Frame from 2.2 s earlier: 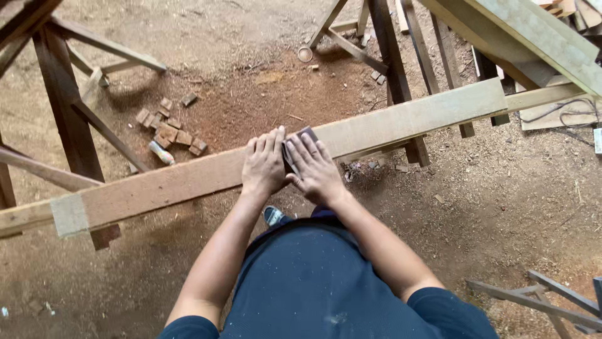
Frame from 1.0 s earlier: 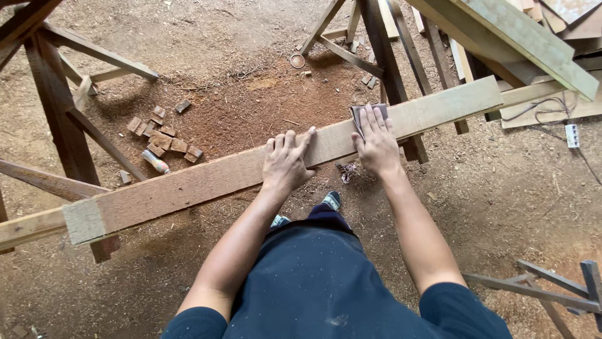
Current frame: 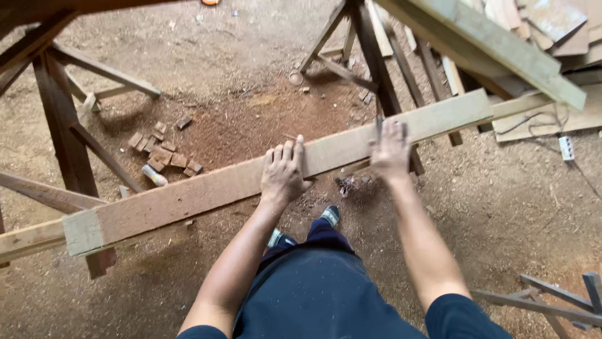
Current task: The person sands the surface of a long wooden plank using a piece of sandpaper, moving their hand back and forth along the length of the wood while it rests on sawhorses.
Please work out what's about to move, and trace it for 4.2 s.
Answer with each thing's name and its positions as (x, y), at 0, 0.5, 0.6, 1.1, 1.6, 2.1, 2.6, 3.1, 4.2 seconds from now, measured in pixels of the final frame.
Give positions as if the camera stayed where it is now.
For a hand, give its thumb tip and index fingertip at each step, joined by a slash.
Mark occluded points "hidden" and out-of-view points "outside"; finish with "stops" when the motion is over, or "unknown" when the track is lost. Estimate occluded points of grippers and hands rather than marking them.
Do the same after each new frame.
folded dark brown sandpaper: (390, 131) (400, 124) (358, 127) (380, 120) (384, 125) (335, 141) (332, 147) (313, 152) (281, 160)
left hand: (313, 181)/(296, 132) (287, 191)/(260, 137) (284, 190)/(256, 137) (283, 191)/(256, 134) (285, 196)/(249, 140) (262, 198)/(229, 147) (272, 197)/(227, 151) (268, 198)/(225, 152) (269, 195)/(229, 157)
right hand: (365, 142)/(368, 118) (380, 129)/(389, 109) (345, 142)/(350, 116) (364, 119)/(361, 104) (364, 136)/(376, 117) (322, 157)/(317, 136) (312, 160)/(312, 136) (295, 162)/(301, 140) (274, 173)/(272, 156)

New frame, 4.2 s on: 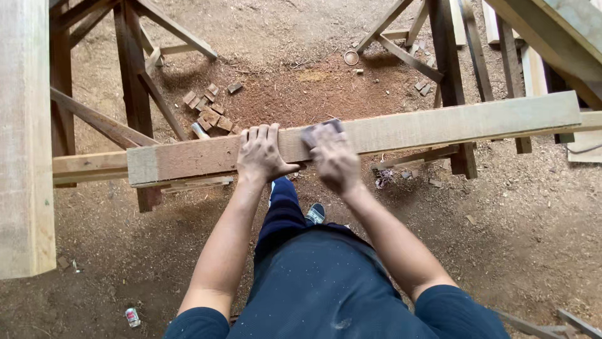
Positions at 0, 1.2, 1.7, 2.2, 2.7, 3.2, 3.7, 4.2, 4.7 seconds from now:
folded dark brown sandpaper: (323, 137) (430, 131) (333, 141) (299, 145) (357, 139) (419, 139) (316, 155) (329, 149) (397, 139)
left hand: (305, 170)/(274, 127) (296, 174)/(272, 132) (294, 176)/(266, 137) (296, 179)/(268, 140) (299, 184)/(270, 142) (298, 186)/(268, 140) (299, 187)/(269, 143) stops
right hand: (314, 148)/(315, 131) (404, 136)/(410, 122) (324, 157)/(317, 135) (292, 168)/(290, 140) (347, 152)/(347, 128) (394, 145)/(403, 124) (315, 172)/(309, 148) (322, 161)/(321, 137) (376, 147)/(380, 130)

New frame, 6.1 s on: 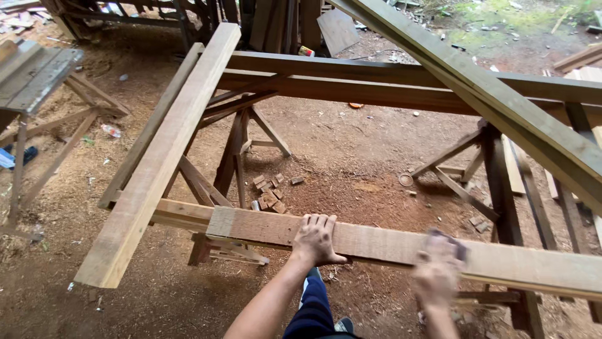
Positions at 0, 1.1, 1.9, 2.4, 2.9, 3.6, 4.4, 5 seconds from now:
folded dark brown sandpaper: (446, 248) (477, 251) (449, 246) (430, 242) (346, 237) (352, 241) (378, 240) (348, 241)
left hand: (348, 265)/(330, 215) (347, 266)/(329, 217) (347, 266)/(328, 218) (347, 265)/(327, 217) (338, 246)/(328, 212) (343, 247)/(331, 209) (345, 263)/(327, 216) (347, 265)/(327, 218)
right hand: (426, 257)/(431, 234) (455, 258)/(457, 238) (418, 249)/(423, 231) (417, 254)/(416, 235) (340, 259)/(337, 239) (357, 259)/(350, 240) (372, 259)/(370, 240) (343, 260)/(339, 242)

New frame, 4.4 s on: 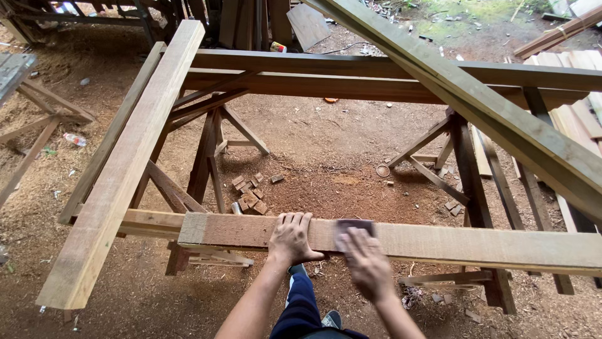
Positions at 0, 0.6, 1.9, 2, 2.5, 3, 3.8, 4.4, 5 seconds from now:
folded dark brown sandpaper: (355, 234) (325, 239) (327, 229) (323, 227) (321, 230) (323, 228) (325, 225) (349, 248) (335, 240)
left hand: (325, 260)/(305, 215) (326, 263)/(304, 217) (336, 253)/(332, 221) (330, 251)/(332, 226) (341, 264)/(333, 219) (350, 240)/(323, 210) (325, 237)/(332, 212) (352, 263)/(355, 245) (329, 249)/(337, 229)
right hand: (351, 254)/(348, 235) (322, 258)/(317, 240) (368, 219)/(374, 201) (367, 220)/(373, 205) (373, 219)/(373, 221) (370, 218)/(373, 217) (371, 219)/(373, 219) (370, 219)/(374, 220) (351, 218)/(348, 208)

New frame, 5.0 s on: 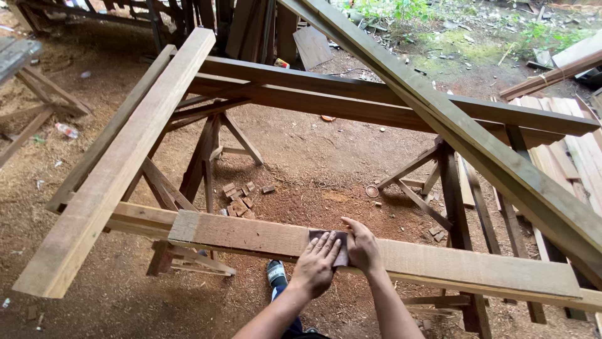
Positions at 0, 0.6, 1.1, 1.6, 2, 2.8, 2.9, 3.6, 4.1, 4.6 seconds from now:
folded dark brown sandpaper: (328, 248) (310, 254) (298, 252) (228, 206) (161, 209) (301, 223) (304, 223) (277, 226) (293, 224) (275, 228)
left hand: (321, 257)/(331, 237) (305, 267)/(310, 250) (285, 250)/(293, 237) (233, 219)/(237, 204) (159, 214)/(159, 197) (300, 233)/(310, 215) (303, 233)/(313, 216) (291, 245)/(295, 221) (299, 241)/(304, 223) (292, 247)/(299, 225)
right hand: (346, 228)/(344, 218) (329, 237)/(335, 229) (328, 237)/(335, 229) (323, 223)/(334, 206) (214, 266)/(215, 235) (332, 226)/(343, 210) (332, 229)/(339, 209) (381, 223)/(384, 217) (366, 220)/(367, 220) (366, 223)/(366, 226)

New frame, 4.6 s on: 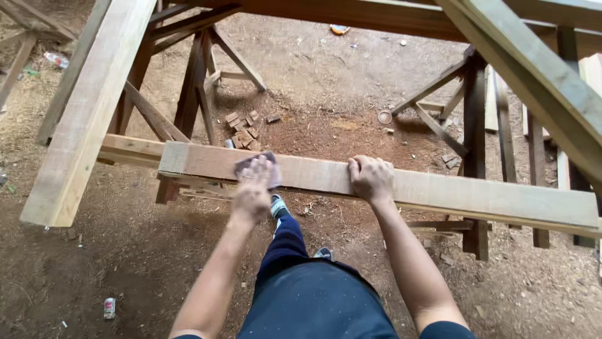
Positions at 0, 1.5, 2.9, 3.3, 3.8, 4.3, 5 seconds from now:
folded dark brown sandpaper: (258, 169) (246, 176) (277, 180) (237, 175) (243, 174) (267, 180) (241, 161)
left hand: (277, 188)/(283, 166) (260, 184)/(263, 171) (280, 188)/(284, 171) (248, 182)/(251, 170) (251, 183)/(255, 168) (271, 190)/(277, 171) (249, 172)/(252, 155)
right hand: (354, 160)/(356, 163) (333, 173)/(331, 168) (332, 178)/(331, 173) (322, 179)/(330, 170) (329, 171)/(334, 171) (327, 167)/(340, 181) (332, 164)/(339, 175)

